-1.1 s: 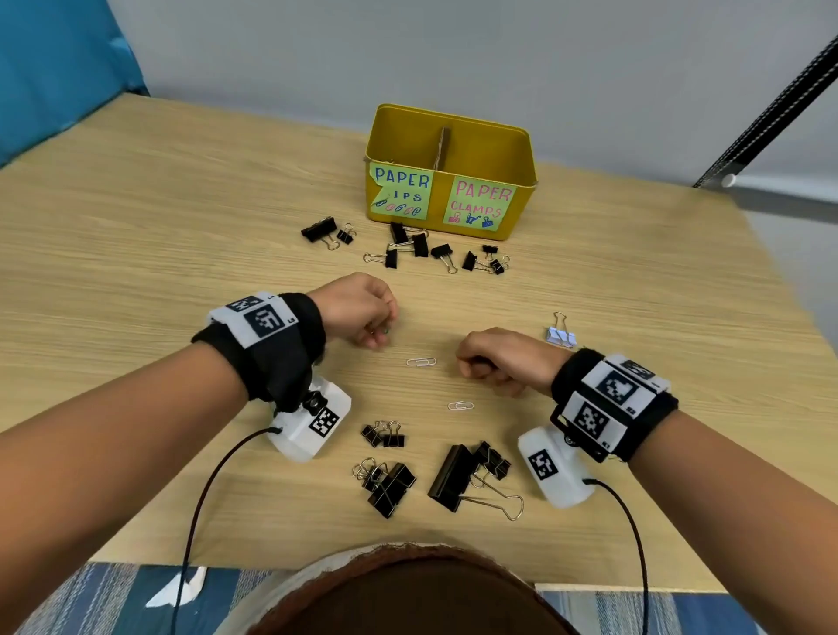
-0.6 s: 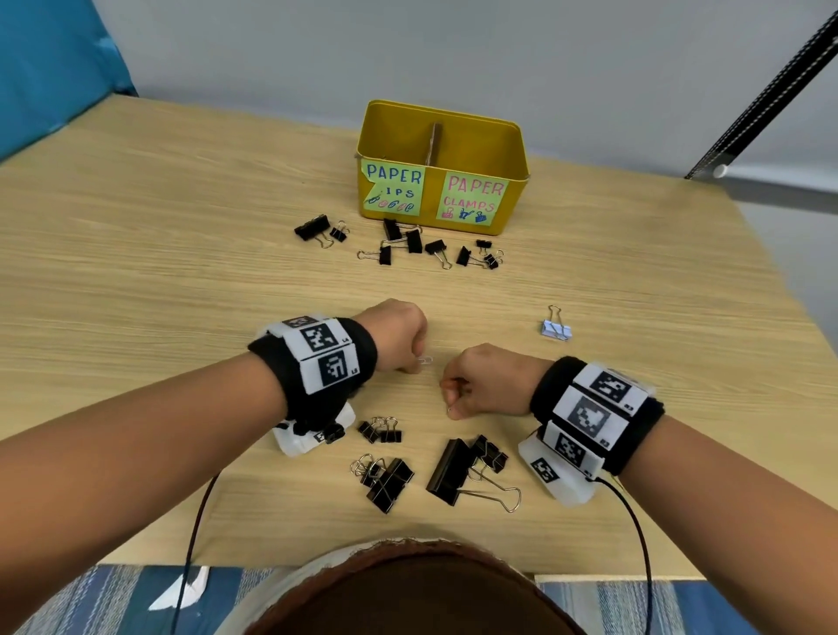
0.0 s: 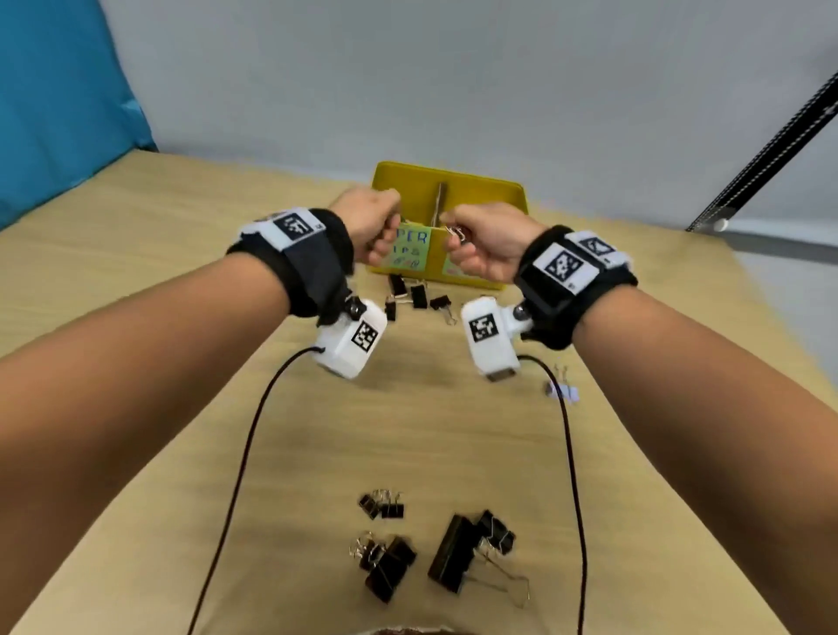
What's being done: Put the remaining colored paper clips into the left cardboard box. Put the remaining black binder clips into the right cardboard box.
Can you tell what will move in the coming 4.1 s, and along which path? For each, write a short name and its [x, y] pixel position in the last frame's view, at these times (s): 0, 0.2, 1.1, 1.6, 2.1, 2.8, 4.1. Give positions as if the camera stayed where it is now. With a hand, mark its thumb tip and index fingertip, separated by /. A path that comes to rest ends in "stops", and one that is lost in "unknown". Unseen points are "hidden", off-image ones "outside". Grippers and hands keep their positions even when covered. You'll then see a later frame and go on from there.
pale paper clip: [394, 250] [383, 192] hidden hidden hidden hidden hidden
pale paper clip: [460, 234] [435, 179] hidden hidden hidden hidden hidden
large black binder clip: [454, 553] [454, 553] [452, 544] [435, 463] [482, 193] hidden hidden
bunch of black binder clips: [386, 566] [386, 566] [399, 552] [419, 387] [438, 239] hidden hidden
medium black binder clip: [397, 284] [397, 284] [397, 284] [397, 284] [397, 284] [420, 289] [422, 325]
cluster of small black binder clips: [483, 311] [483, 311] [483, 311] [483, 311] [483, 311] [483, 311] [449, 322]
left hand: [397, 211]/[397, 223] [402, 175]/[411, 178] [383, 617]/[433, 503] [391, 501]/[404, 463] [469, 237]/[470, 212] [433, 304]/[434, 276] [418, 344]/[421, 316]
right hand: [442, 223]/[445, 225] [415, 166]/[412, 166] outside/[439, 504] [431, 508]/[433, 444] [473, 218]/[480, 194] [515, 361]/[532, 336] [449, 336]/[443, 315]

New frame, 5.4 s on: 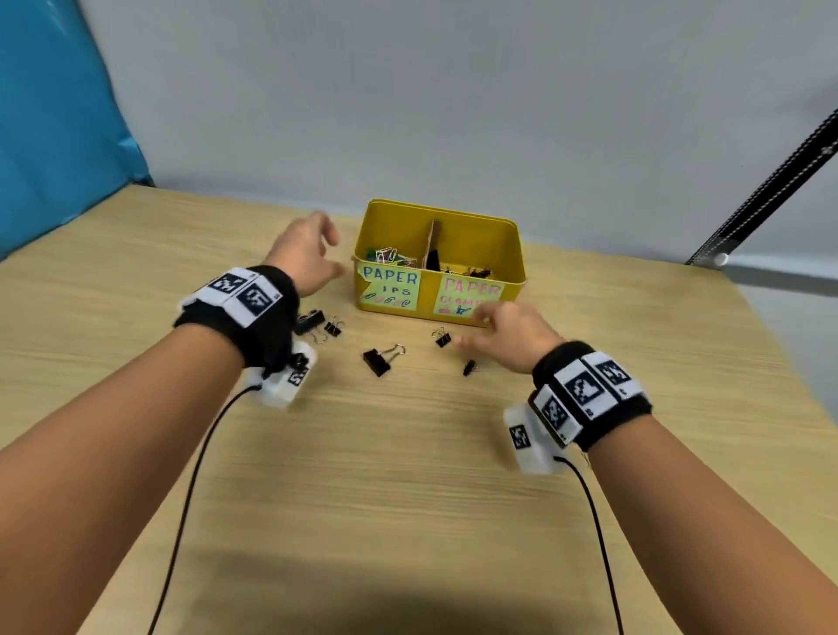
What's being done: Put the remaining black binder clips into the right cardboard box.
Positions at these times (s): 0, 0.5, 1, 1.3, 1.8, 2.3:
medium black binder clip: [309, 322] [363, 329] [371, 341] [377, 356] [389, 352] [436, 214]
medium black binder clip: [377, 361] [371, 359] [393, 372] hidden hidden hidden
tiny black binder clip: [443, 339] [420, 334] [398, 328] [384, 325] hidden hidden
tiny black binder clip: [469, 367] [454, 374] [439, 382] [429, 387] [444, 388] [475, 230]
left hand: [345, 265]/[335, 241] [360, 354]/[357, 319] [368, 362]/[377, 325] [374, 365]/[375, 326] [384, 354]/[385, 347] [452, 224]/[449, 217]
right hand: [452, 336]/[471, 320] [361, 376]/[404, 328] [396, 385]/[387, 367] [434, 390]/[430, 380] [445, 384]/[444, 381] [481, 236]/[491, 207]

